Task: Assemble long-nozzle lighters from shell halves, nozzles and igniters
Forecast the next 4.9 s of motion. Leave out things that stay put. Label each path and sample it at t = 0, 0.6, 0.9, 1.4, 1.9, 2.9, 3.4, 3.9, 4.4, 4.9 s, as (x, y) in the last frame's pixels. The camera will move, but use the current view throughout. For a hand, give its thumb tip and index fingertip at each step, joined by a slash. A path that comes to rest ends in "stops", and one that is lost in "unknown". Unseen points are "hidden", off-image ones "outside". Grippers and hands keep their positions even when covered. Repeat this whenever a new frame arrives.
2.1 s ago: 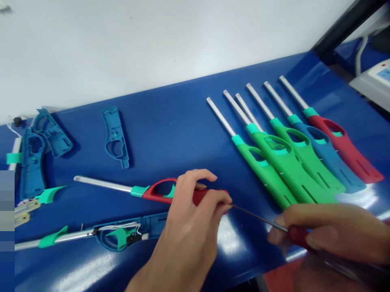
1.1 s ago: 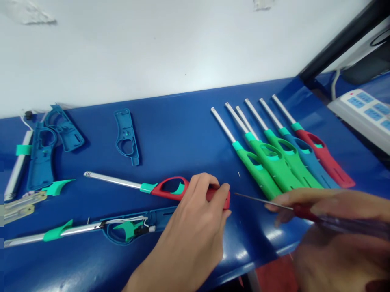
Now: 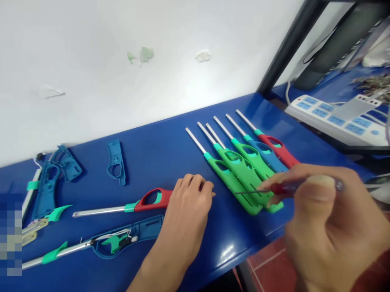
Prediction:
red long-nozzle lighter: (146, 202) (139, 206) (140, 203) (143, 202) (144, 201) (144, 201) (143, 203) stops
small screwdriver with red and clear handle: (284, 189) (285, 199) (254, 197) (246, 192) (250, 192) (236, 192) (226, 197) (220, 194) (223, 197) (216, 194)
left hand: (205, 193)/(211, 194) (190, 183)/(199, 187) (187, 193)/(200, 193) (188, 193)/(201, 183) (188, 197)/(207, 186) (194, 198)/(204, 188) (198, 198)/(201, 187) stops
right hand: (306, 174)/(275, 185) (319, 183)/(280, 189) (273, 181)/(249, 191) (263, 176)/(241, 188) (268, 174)/(247, 188) (240, 189)/(232, 189) (223, 197)/(218, 193) (217, 192)/(212, 196) (222, 194)/(215, 195) (216, 192)/(211, 196)

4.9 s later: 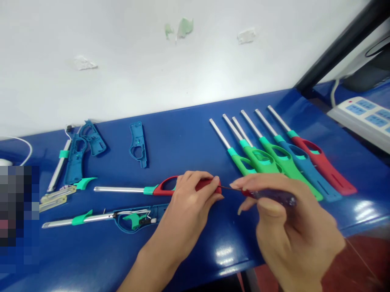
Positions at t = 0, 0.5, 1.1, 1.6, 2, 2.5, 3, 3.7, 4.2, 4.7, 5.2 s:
small screwdriver with red and clear handle: (255, 193) (262, 194) (252, 176) (244, 177) (247, 165) (227, 169) (238, 172) (239, 173) (238, 176) (238, 177) (246, 172)
left hand: (219, 193)/(223, 183) (219, 193)/(223, 184) (219, 192)/(222, 185) (221, 194)/(223, 186) (221, 193)/(222, 184) (220, 192)/(220, 187) (220, 193)/(220, 188) (221, 197)/(222, 185) (222, 199)/(222, 184) (221, 198)/(223, 186) (221, 199)/(222, 192)
right hand: (256, 192)/(248, 195) (266, 191)/(252, 190) (250, 174)/(263, 148) (243, 175)/(239, 167) (262, 169)/(249, 152) (227, 181)/(204, 169) (218, 189)/(219, 183) (223, 190)/(221, 193) (235, 194)/(225, 191) (249, 188)/(229, 171) (221, 185)/(237, 176)

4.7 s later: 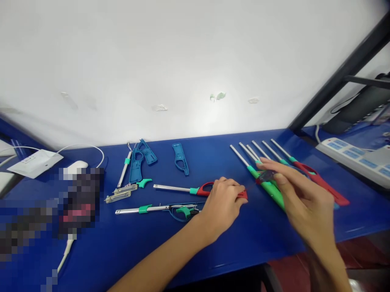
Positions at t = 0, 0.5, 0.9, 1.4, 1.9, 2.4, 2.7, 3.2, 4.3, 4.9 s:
small screwdriver with red and clear handle: (261, 178) (265, 175) (262, 182) (263, 182) (271, 172) (232, 166) stops
open blue lighter with nozzle and green trigger: (175, 210) (175, 210) (175, 210) (175, 210) (175, 210) (175, 210) (180, 211) (182, 213) stops
left hand: (247, 199)/(247, 191) (247, 200)/(247, 195) (247, 201)/(246, 197) (247, 201)/(246, 197) (240, 212)/(244, 193) (179, 235)/(193, 225) (172, 216)/(180, 205) (175, 218)/(188, 209) (168, 214)/(187, 206) (175, 207)/(184, 208)
right hand: (273, 173)/(260, 166) (256, 175)/(265, 169) (267, 178)/(259, 174) (267, 178)/(260, 165) (275, 179)/(277, 167) (245, 203)/(239, 196) (211, 221)/(203, 211) (204, 211)/(201, 212) stops

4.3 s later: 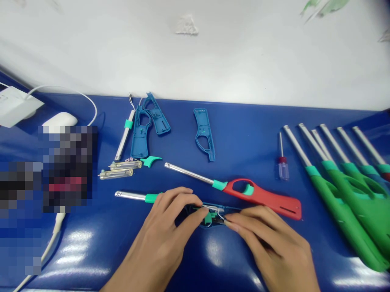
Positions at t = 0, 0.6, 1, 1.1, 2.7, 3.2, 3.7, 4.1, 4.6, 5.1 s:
open blue lighter with nozzle and green trigger: (201, 213) (201, 213) (201, 214) (202, 214) (202, 222) (203, 221) (204, 220) (204, 220) (203, 219) (200, 220)
left hand: (182, 214)/(210, 212) (194, 212)/(206, 215) (192, 211)/(204, 213) (192, 211)/(204, 214) (187, 231)/(202, 222) (187, 232)/(202, 222) (189, 230)/(203, 223) (190, 229)/(205, 222) (191, 226)/(202, 219) (187, 220)/(196, 219)
right hand: (237, 221)/(227, 221) (238, 224)/(228, 224) (239, 223)/(229, 224) (238, 223)/(228, 223) (246, 235)/(225, 226) (258, 238)/(230, 224) (246, 225)/(231, 221) (241, 223)/(231, 215) (223, 230)/(209, 220) (223, 234)/(213, 220)

